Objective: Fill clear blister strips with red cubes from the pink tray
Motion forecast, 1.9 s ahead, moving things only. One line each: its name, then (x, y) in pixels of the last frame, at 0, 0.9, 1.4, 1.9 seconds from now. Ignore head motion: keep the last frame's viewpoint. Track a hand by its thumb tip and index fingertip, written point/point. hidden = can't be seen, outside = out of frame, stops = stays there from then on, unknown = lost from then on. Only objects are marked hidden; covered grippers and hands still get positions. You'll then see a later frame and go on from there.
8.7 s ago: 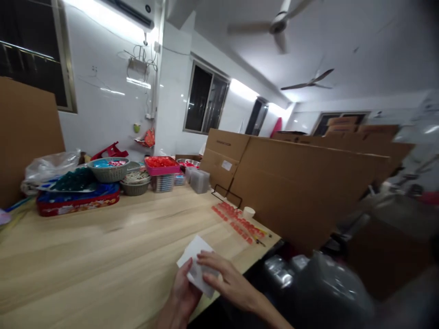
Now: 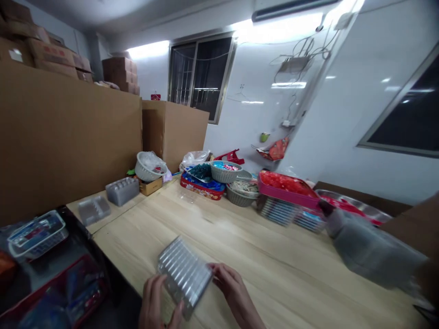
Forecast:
stack of clear blister trays: (184, 274) (176, 258) (179, 261) (190, 270)
clear blister strip: hidden (196, 243) (214, 232) (214, 232)
left hand: (176, 297)/(168, 279) (192, 270)/(204, 262) (200, 293)/(207, 263) (214, 285)/(216, 279)
right hand: (218, 267)/(214, 275) (216, 239)/(217, 245) (209, 267)/(209, 276) (242, 265)/(242, 274)

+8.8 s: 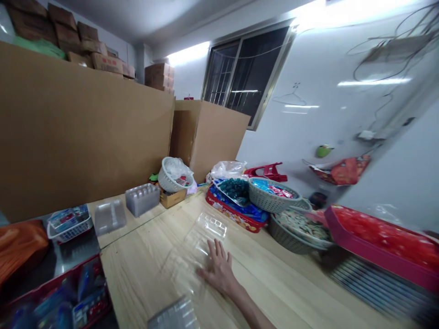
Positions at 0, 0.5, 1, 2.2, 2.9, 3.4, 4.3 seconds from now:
stack of clear blister trays: (174, 317) (174, 317) outside outside outside outside outside
clear blister strip: (203, 248) (205, 239) (204, 235) stops
clear blister strip: (184, 271) (187, 261) (187, 247) stops
right hand: (200, 271)/(209, 243) (201, 256)/(214, 234) (195, 247)/(192, 243) outside outside outside (307, 315)/(307, 319)

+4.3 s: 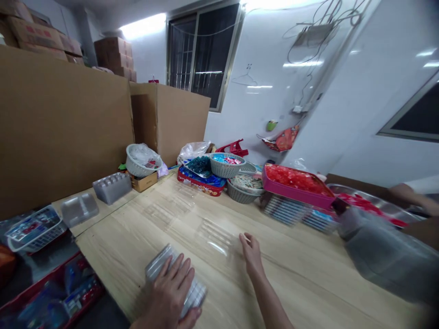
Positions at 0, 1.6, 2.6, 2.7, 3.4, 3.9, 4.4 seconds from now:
stack of clear blister trays: (175, 280) (174, 289) (169, 280) (178, 283) (177, 288) stops
clear blister strip: (217, 239) (219, 230) (202, 203) (207, 204) stops
clear blister strip: hidden (212, 259) (198, 215) stops
clear blister strip: hidden hidden hidden hidden hidden (198, 261) (193, 245)
left hand: (195, 307)/(196, 271) (193, 321)/(194, 281) (186, 280)/(196, 278) (190, 284)/(194, 275) (196, 321)/(196, 278) (196, 322)/(193, 282) (196, 325)/(195, 281)
right hand: (237, 233)/(239, 236) (221, 268)/(229, 249) (204, 217)/(207, 210) (201, 230)/(201, 230) (199, 284)/(205, 298) (212, 252)/(217, 263) (204, 298)/(207, 311)

